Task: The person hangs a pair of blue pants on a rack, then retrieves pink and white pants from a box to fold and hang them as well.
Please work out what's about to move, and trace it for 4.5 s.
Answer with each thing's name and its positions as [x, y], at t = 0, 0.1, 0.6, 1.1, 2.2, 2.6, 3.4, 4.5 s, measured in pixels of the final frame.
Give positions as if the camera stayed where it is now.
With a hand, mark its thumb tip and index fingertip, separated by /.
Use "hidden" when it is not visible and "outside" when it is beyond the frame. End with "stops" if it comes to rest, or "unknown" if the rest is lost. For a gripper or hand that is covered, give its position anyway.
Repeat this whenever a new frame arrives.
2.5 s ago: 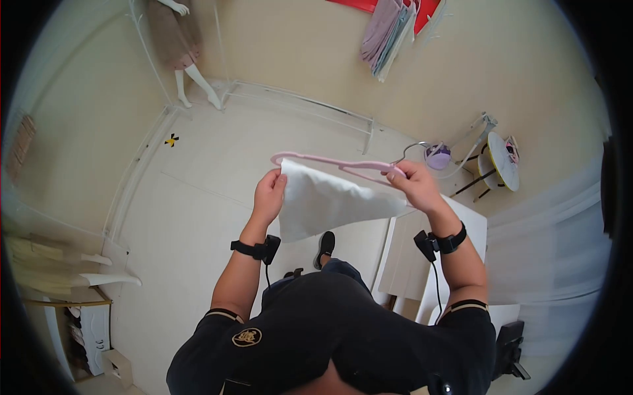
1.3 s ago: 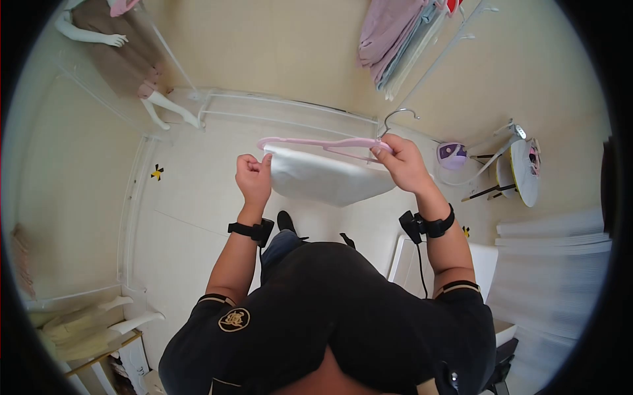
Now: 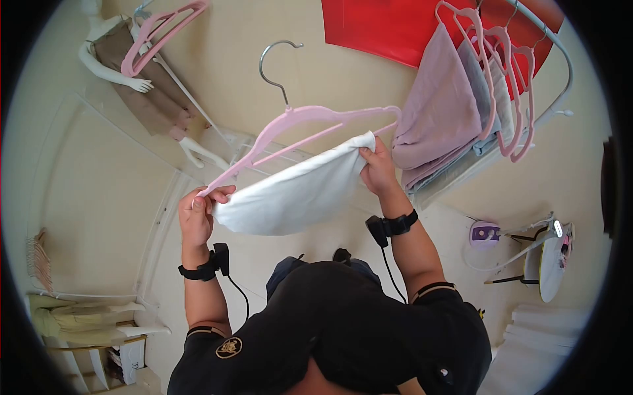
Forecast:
pink plastic hanger: [300, 123] [305, 116] [351, 60] [418, 44] [444, 54] stops
folded white pants: [297, 193] [304, 188] [348, 150] [392, 78] [404, 104] [415, 112] stops
left hand: [198, 195]/[211, 210] [205, 188]/[217, 205] [248, 142]/[264, 167] [416, 109]/[419, 121] [398, 166]/[392, 127] [290, 220]/[290, 212] [318, 241]/[316, 240] [285, 374]/[289, 369]
right hand: [360, 146]/[357, 139] [371, 136]/[368, 128] [399, 124]/[410, 109] [414, 78]/[413, 62] [410, 155]/[399, 149] [386, 254]/[385, 255] [258, 346]/[256, 342] [199, 338]/[200, 333]

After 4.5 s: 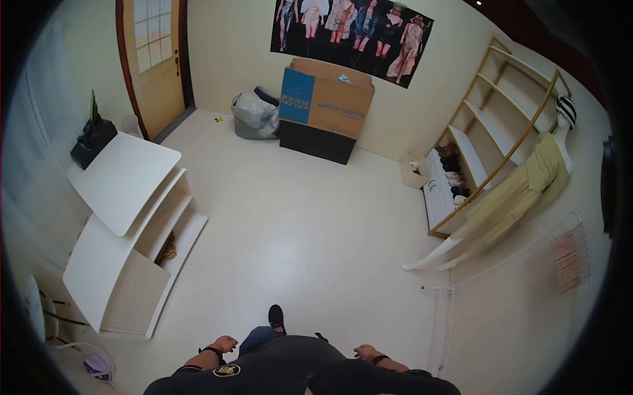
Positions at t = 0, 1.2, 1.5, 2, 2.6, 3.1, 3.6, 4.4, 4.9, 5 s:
left hand: [238, 341]/[236, 345] [236, 232]/[236, 234] [246, 213]/[245, 217] [258, 204]/[259, 207] [251, 162]/[252, 166] [273, 156]/[272, 162] [312, 156]/[316, 161] [287, 153]/[287, 158] [298, 160]/[301, 165] [296, 158]/[297, 163]
right hand: [353, 349]/[354, 351] [346, 236]/[345, 239] [351, 201]/[351, 203] [359, 214]/[359, 220] [336, 133]/[339, 136] [314, 75]/[313, 75] [272, 77]/[269, 78] [260, 80]/[257, 80] [257, 90]/[255, 91] [256, 92]/[254, 94]

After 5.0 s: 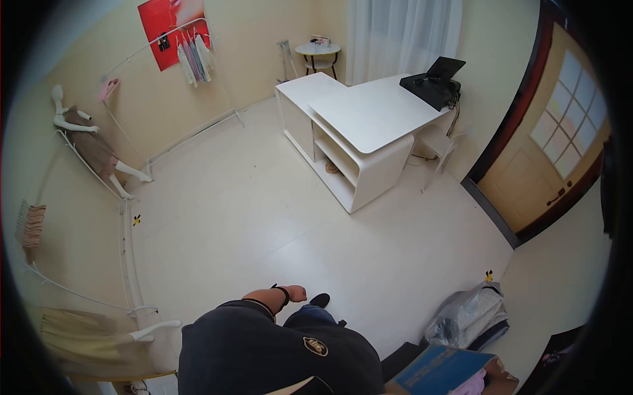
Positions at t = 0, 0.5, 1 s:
left hand: [305, 300]/[301, 300] [308, 305]/[306, 304] [333, 296]/[331, 295]
right hand: [468, 300]/[469, 297] outside outside

